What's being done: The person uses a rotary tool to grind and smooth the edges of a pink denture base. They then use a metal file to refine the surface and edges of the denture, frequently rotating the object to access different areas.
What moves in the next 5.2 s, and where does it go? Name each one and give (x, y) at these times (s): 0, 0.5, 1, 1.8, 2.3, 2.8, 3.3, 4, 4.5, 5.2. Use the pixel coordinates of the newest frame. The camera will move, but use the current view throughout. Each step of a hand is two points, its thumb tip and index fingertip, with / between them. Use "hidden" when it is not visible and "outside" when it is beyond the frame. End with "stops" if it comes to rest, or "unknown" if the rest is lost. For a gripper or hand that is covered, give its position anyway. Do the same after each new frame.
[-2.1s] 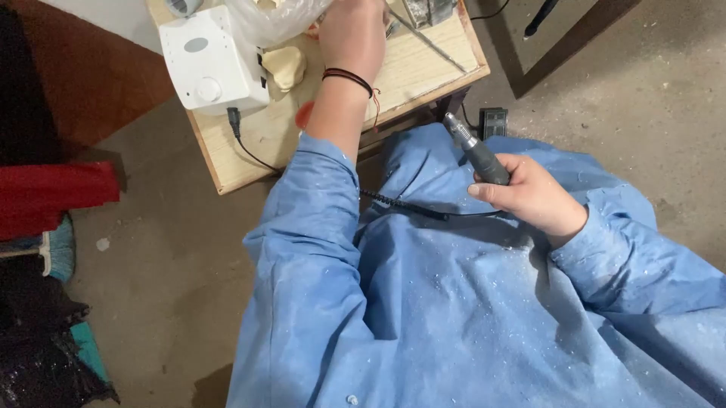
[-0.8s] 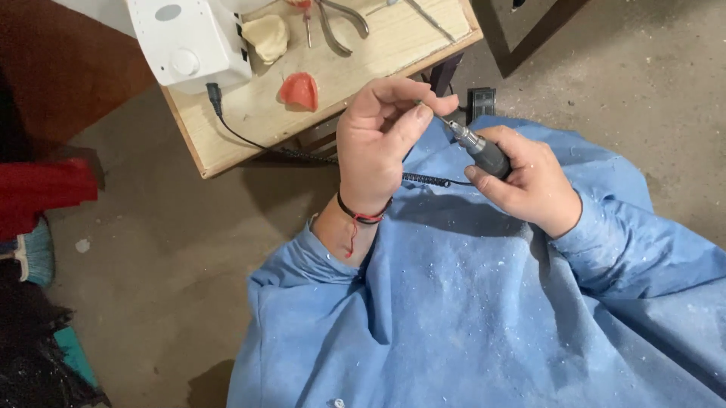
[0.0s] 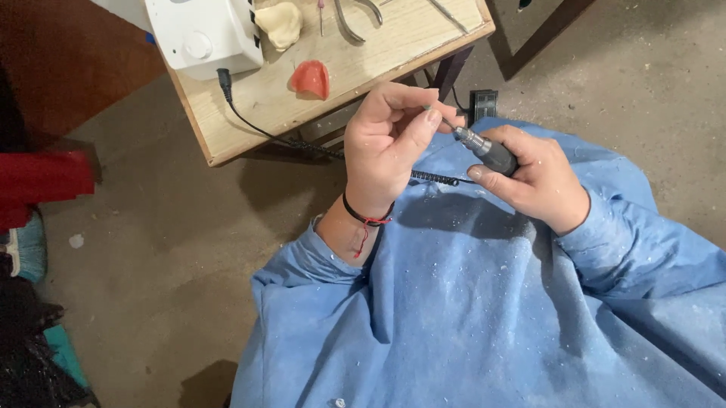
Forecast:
dark grey corded rotary handpiece: (491, 153) (504, 152) (561, 119) (561, 146) (548, 143) (552, 172) (544, 176) (535, 175) (535, 174) (529, 174)
pink denture with white teeth: (310, 79) (310, 79) (310, 79) (318, 76) (369, 83) (494, 163) (499, 170) (500, 165) stops
small green-tipped grinding bur: (446, 122) (469, 122) (574, 48) (594, 89) (555, 101) (524, 174) (511, 179) (506, 177) stops
left hand: (431, 114)/(434, 101) (467, 121)/(473, 115) (307, 40)/outside (339, 109)/(310, 54) (387, 106)/(382, 49) (497, 188)/(494, 129) (504, 186)/(496, 138) (495, 178)/(499, 137) (500, 184)/(496, 135) (498, 183)/(494, 132)
right hand: (472, 173)/(478, 148) (491, 167)/(511, 155) (548, 134)/(528, 108) (557, 131)/(550, 147) (535, 139)/(525, 108) (518, 195)/(560, 169) (499, 189)/(584, 181) (496, 190)/(586, 182) (495, 192)/(587, 184) (497, 189)/(581, 186)

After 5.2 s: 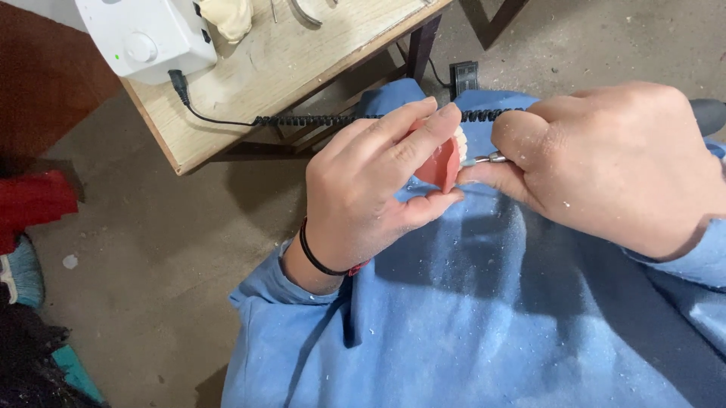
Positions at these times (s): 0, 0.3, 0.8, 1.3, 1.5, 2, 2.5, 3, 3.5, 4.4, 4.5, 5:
left hand: (465, 170)/(450, 119) (463, 171)/(450, 118) (467, 174)/(450, 117) (469, 172)/(453, 120) (466, 173)/(453, 122) (461, 172)/(452, 121) (461, 168)/(450, 119) (463, 172)/(451, 127) (468, 189)/(451, 127) (470, 187)/(455, 125) (471, 188)/(456, 126) (473, 178)/(458, 127)

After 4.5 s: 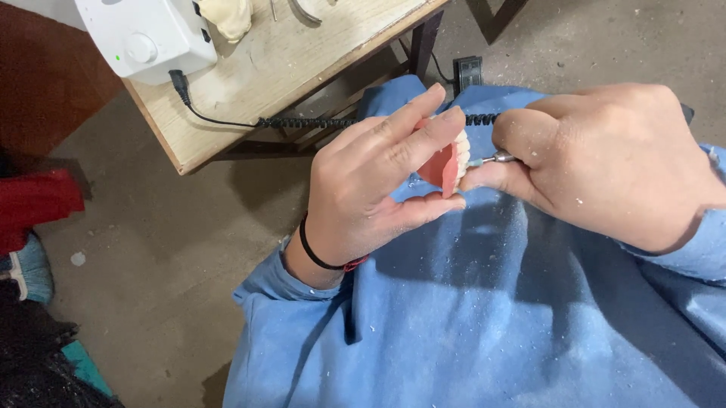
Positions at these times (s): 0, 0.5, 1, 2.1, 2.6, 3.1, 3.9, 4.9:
small green-tipped grinding bur: (475, 162) (477, 164) (475, 161) (477, 158) (475, 158) (471, 155) (468, 149) (471, 148)
left hand: (471, 189)/(455, 128) (474, 180)/(457, 129) (462, 156)/(461, 127) (471, 173)/(461, 126) (472, 188)/(449, 118) (472, 183)/(450, 114) (471, 171)/(445, 108) (471, 171)/(448, 108)
right hand: (470, 178)/(546, 159) (471, 174)/(554, 163) (468, 173)/(561, 160) (471, 173)/(556, 158) (470, 174)/(552, 152) (470, 172)/(550, 150) (459, 162)/(563, 157) (460, 153)/(565, 156)

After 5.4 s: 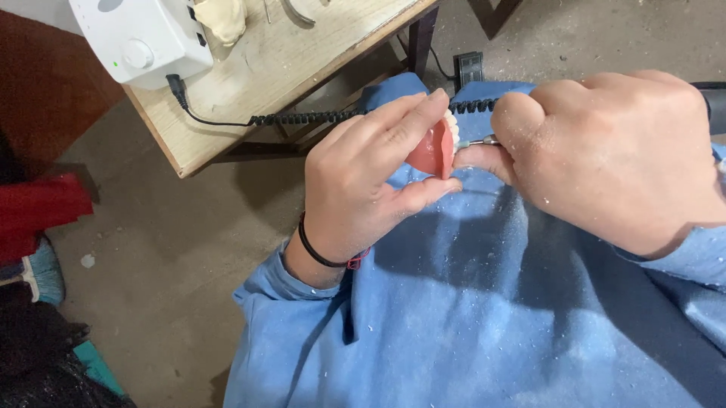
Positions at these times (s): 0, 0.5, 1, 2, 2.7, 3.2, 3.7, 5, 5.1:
dark grey corded rotary handpiece: (493, 139) (498, 139) (495, 144) (501, 152) (496, 149) stops
small green-tipped grinding bur: (464, 144) (466, 145) (466, 150) (471, 160) (467, 156) stops
left hand: (464, 168)/(439, 104) (461, 169)/(435, 105) (461, 174)/(437, 112) (468, 193)/(443, 120) (466, 191)/(436, 114) (466, 193)/(441, 117) (467, 182)/(440, 109) (468, 177)/(445, 113) (468, 176)/(446, 112)
right hand: (454, 150)/(560, 149) (455, 155)/(561, 150) (454, 162)/(558, 151) (462, 176)/(555, 156) (459, 172)/(551, 152) stops

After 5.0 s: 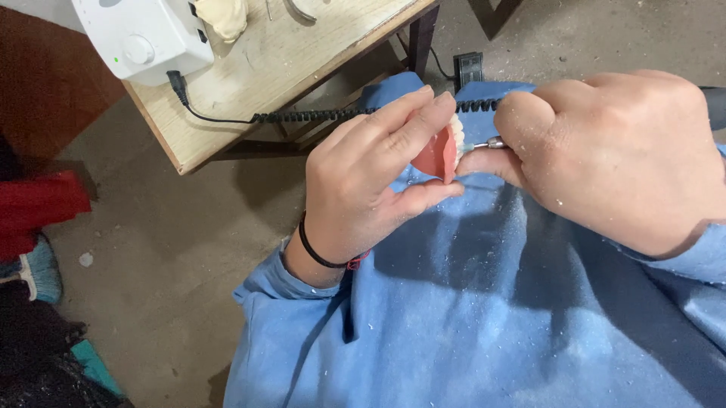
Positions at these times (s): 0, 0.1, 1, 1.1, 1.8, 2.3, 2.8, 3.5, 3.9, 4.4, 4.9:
dark grey corded rotary handpiece: (498, 143) (498, 144) (535, 144) (539, 144) (548, 153) (554, 161) (557, 150) (525, 161) (498, 161) (491, 162) (492, 165)
pink denture with white teeth: (439, 148) (440, 148) (432, 146) (434, 146) (443, 146) (451, 148) (457, 143) (437, 146) (437, 156) (440, 154) (444, 156)
small green-tipped grinding bur: (468, 147) (470, 149) (538, 145) (545, 147) (558, 156) (576, 169) (576, 154) (508, 164) (469, 168) (467, 169) (469, 174)
left hand: (468, 174)/(446, 109) (468, 173)/(447, 108) (415, 154)/(454, 133) (420, 160)/(455, 124) (424, 160)/(463, 132) (421, 159)/(456, 145) (437, 166)/(460, 134) (444, 161)/(440, 135) (449, 160)/(443, 155) (453, 159)/(445, 147) (455, 160)/(454, 150)
right hand: (459, 166)/(563, 152) (459, 166)/(559, 151) (460, 146)/(459, 119) (466, 138)/(466, 131) (467, 151)/(472, 137) (473, 162)/(479, 146) (478, 153)/(489, 126) (474, 193)/(478, 145) (467, 190)/(518, 159) (467, 186)/(504, 159) (465, 193)/(506, 161)

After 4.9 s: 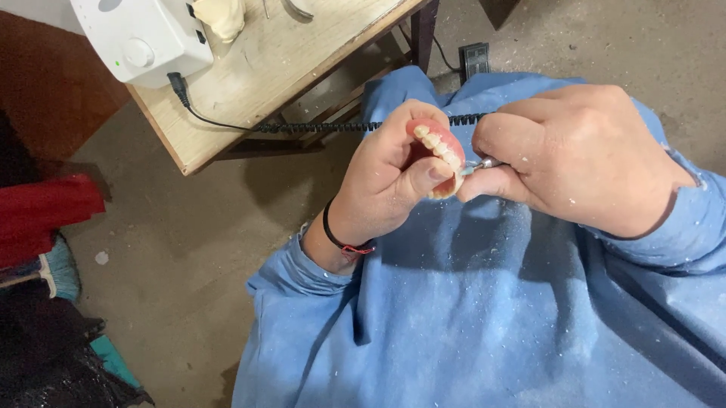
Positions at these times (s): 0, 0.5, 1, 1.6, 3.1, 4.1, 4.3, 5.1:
dark grey corded rotary handpiece: (491, 162) (491, 160) (494, 157) (494, 161) (497, 151) (533, 166) (503, 142) (506, 155)
pink denture with white teeth: (438, 154) (440, 153) (441, 151) (438, 151) (434, 150) (431, 144) (430, 156) (422, 144)
small green-tipped grinding bur: (467, 171) (467, 169) (470, 167) (469, 171) (467, 157) (524, 188) (478, 143) (473, 161)
left hand: (448, 159)/(449, 148) (451, 157)/(452, 149) (450, 156)/(453, 147) (447, 157)/(447, 143) (448, 157)/(441, 142) (454, 161)/(433, 101) (438, 141)/(445, 122) (427, 175)/(421, 79)
right hand: (463, 191)/(506, 157) (463, 190)/(509, 153) (464, 187)/(510, 151) (462, 192)/(520, 154) (458, 183)/(522, 151) (467, 158)/(477, 129) (475, 169)/(509, 139) (470, 180)/(533, 154)

